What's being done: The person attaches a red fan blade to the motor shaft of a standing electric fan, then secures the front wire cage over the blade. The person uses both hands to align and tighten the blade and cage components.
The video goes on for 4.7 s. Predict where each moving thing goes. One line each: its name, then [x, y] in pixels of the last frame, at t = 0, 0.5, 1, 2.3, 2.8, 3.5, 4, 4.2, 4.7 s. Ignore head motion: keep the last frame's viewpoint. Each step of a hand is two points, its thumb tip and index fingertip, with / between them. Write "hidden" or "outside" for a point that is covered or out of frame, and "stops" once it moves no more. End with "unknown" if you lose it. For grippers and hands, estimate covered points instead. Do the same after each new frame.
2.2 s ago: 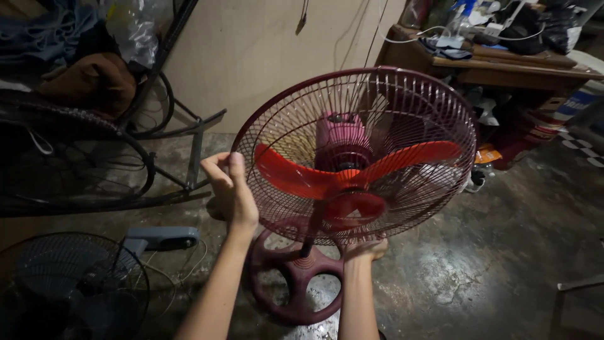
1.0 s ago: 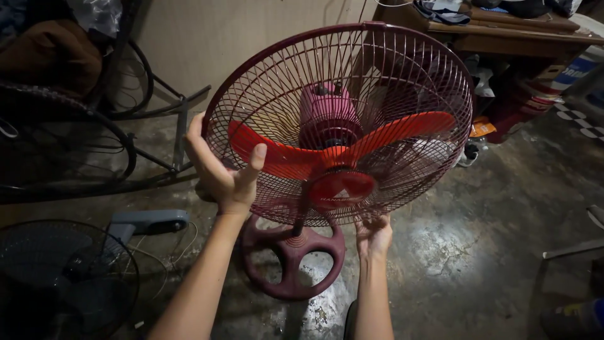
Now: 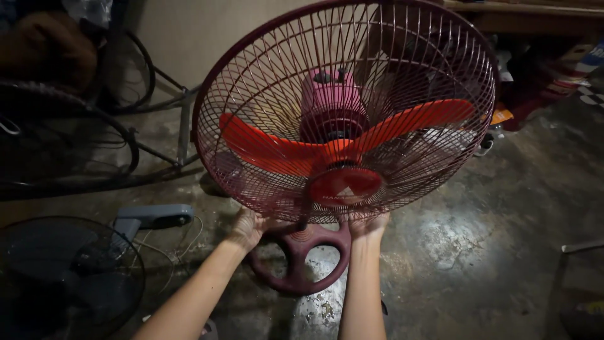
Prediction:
maroon front wire fan cage with red hub: [345, 135] [350, 134] [348, 130] [334, 137] [342, 143] [344, 150] stops
left hand: [253, 198]/[263, 197] [192, 157]/[222, 148] [279, 154]/[188, 105] [281, 155]/[188, 112] [266, 142]/[191, 106] [188, 147]/[260, 161] [139, 151]/[243, 156] [132, 149]/[234, 151] [176, 160]/[249, 155]
right hand: [385, 191]/[374, 177] [386, 189]/[372, 175] [393, 198]/[388, 179] [507, 121]/[493, 111] [505, 92]/[485, 101] [487, 181]/[391, 161] [477, 181]/[373, 166] [475, 185]/[375, 164] [491, 186]/[386, 158]

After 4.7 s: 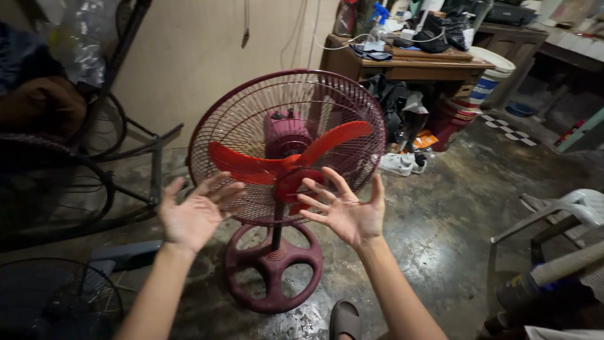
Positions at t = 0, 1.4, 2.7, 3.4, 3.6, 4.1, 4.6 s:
maroon front wire fan cage with red hub: [292, 161] [292, 161] [304, 158] [310, 157] stops
left hand: [179, 176]/[230, 172] [229, 189]/[243, 172] [258, 194]/[185, 146] [256, 195]/[189, 143] [259, 194]/[194, 134] [278, 182]/[207, 124] [274, 182]/[208, 127]
right hand: [381, 175]/[323, 167] [368, 176]/[307, 166] [259, 208]/[251, 206] [258, 222]/[251, 215] [260, 217]/[253, 209] [258, 209]/[253, 202] [262, 227]/[258, 218]

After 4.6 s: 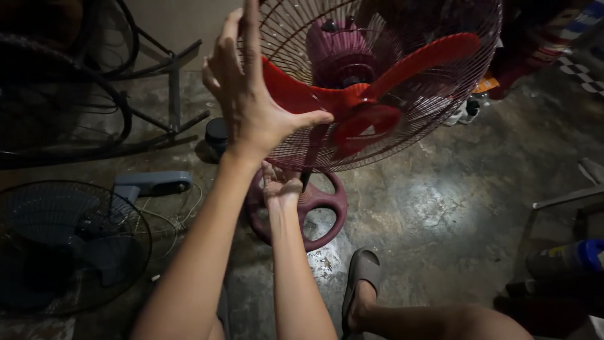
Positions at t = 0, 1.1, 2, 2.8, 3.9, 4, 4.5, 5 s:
maroon front wire fan cage with red hub: [367, 85] [335, 78] [341, 83] [352, 85] stops
left hand: [326, 114]/[248, 13] [252, 149]/[261, 146] [254, 144]/[274, 140] [168, 101]/[200, 93] [198, 95]/[197, 84] [210, 91]/[205, 75] [180, 93]/[205, 75] [176, 97]/[212, 83]
right hand: [292, 167]/[289, 157] [496, 36]/[475, 50] [490, 45]/[468, 46] [527, 86]/[491, 75] [494, 112]/[468, 101] [495, 108]/[469, 91] [511, 102]/[476, 83] [490, 105]/[467, 90]

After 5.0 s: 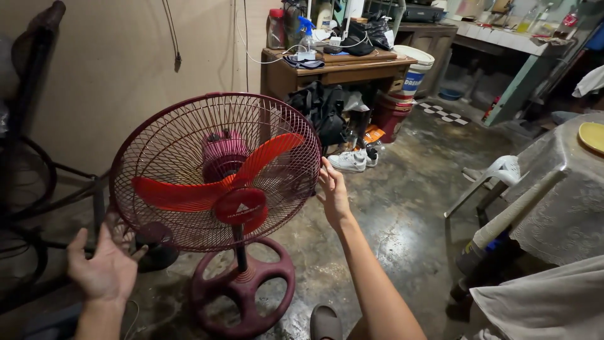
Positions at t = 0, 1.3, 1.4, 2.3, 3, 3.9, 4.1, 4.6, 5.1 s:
maroon front wire fan cage with red hub: [225, 185] [225, 185] [225, 185] [225, 185] [225, 185] [225, 185] [225, 185] [237, 188] [235, 188]
left hand: [83, 231]/[119, 208] [93, 217]/[113, 212] [93, 218]/[115, 207] [93, 222]/[117, 201] [92, 219]/[121, 197] [90, 223]/[117, 210] [89, 223]/[114, 211] [114, 170]/[120, 188] [117, 171]/[132, 176]
right hand: [331, 167]/[324, 158] [343, 169]/[322, 165] [344, 169]/[321, 164] [340, 173]/[316, 167] [340, 173]/[317, 167] [340, 160]/[324, 148] [338, 156]/[321, 147] [327, 128]/[315, 131] [317, 128]/[310, 133]

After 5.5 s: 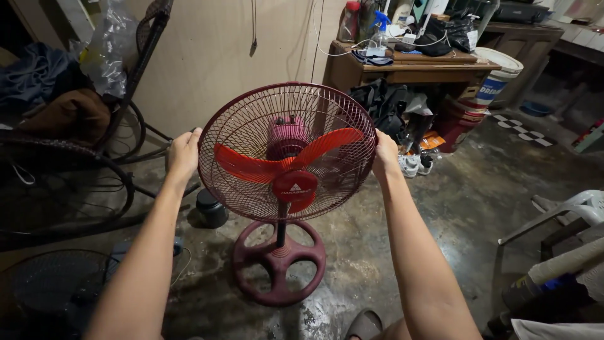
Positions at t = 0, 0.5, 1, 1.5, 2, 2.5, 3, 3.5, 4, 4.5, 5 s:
maroon front wire fan cage with red hub: [290, 166] [286, 163] [289, 166] [297, 155] [296, 159] [290, 160] [291, 159] [286, 161] [289, 162] [265, 258] [264, 332]
left hand: [198, 131]/[198, 144] [230, 76]/[224, 77] [309, 88]/[292, 74] [307, 95]/[289, 74] [219, 210]/[232, 206] [232, 202]/[253, 198] [217, 205]/[231, 199] [230, 130]/[203, 99] [239, 130]/[212, 96] [132, 239]/[146, 222] [205, 310]/[203, 303]
right hand: [377, 128]/[368, 130] [371, 174]/[363, 179] [346, 199]/[334, 192] [345, 185]/[334, 175] [341, 194]/[333, 186] [335, 187]/[323, 179] [333, 191]/[324, 183] [337, 203]/[323, 196] [338, 211]/[330, 209] [332, 242]/[326, 241] [342, 305]/[339, 294]

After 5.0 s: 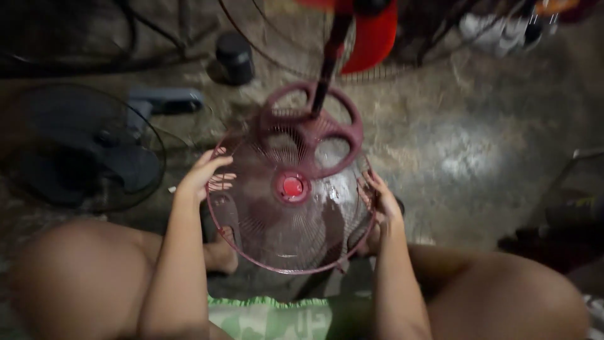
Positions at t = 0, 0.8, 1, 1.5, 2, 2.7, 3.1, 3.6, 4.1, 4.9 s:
maroon front wire fan cage with red hub: [291, 194] [306, 157] [307, 157] [329, 213] stops
left hand: [226, 159]/[224, 152] [257, 179]/[251, 175] [256, 179]/[244, 172] [276, 159]/[279, 162] [281, 160]/[276, 157] [288, 110]/[287, 97] [292, 113]/[293, 101] [186, 11]/[273, 14] [139, 14]/[234, 2] outside
right hand: [370, 180]/[368, 169] [358, 200]/[359, 192] [357, 196]/[362, 192] [332, 145]/[308, 151] [326, 168]/[315, 165] [324, 149]/[319, 134] [321, 148]/[318, 135] [408, 58]/[354, 43] [504, 47]/[419, 16] [505, 44]/[423, 7]

